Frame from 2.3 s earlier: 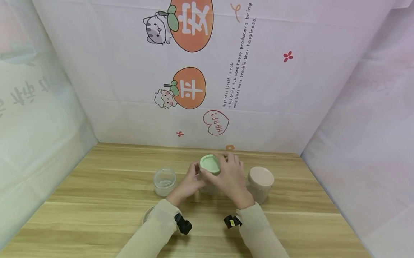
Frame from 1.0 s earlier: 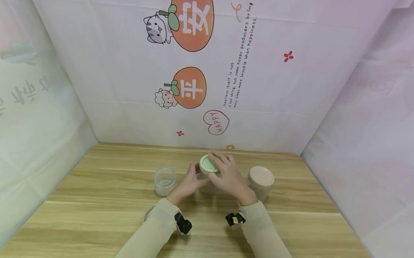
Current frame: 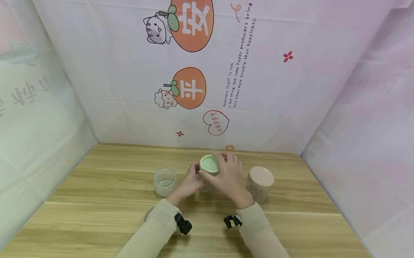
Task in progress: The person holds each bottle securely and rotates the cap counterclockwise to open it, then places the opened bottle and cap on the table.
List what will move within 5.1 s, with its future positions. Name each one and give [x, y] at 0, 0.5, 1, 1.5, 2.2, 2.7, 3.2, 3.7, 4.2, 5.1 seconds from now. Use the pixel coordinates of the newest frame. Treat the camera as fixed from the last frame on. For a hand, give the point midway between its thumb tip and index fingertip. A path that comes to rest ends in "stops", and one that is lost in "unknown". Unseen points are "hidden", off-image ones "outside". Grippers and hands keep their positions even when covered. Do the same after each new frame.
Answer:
light green jar lid: [210, 164] [210, 164] [210, 164] [210, 165] [210, 164] [210, 163] [210, 162] [213, 166] [220, 171] [220, 196]
right hand: [210, 163] [211, 164] [214, 165] [213, 165] [210, 163] [211, 162] [211, 160] [213, 163] [218, 169] [222, 196]

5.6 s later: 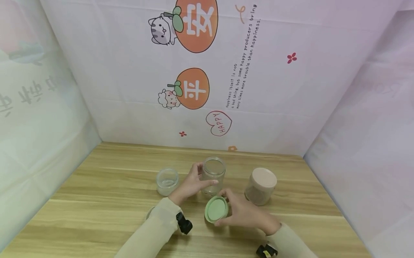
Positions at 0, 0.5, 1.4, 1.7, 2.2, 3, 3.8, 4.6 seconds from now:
left hand: [214, 172] [214, 172] [215, 171] [215, 171] [214, 168] [226, 167] [251, 183] [259, 183]
right hand: [221, 210] [219, 211] [215, 213] [217, 210] [224, 197] [247, 181] [265, 179] [268, 175]

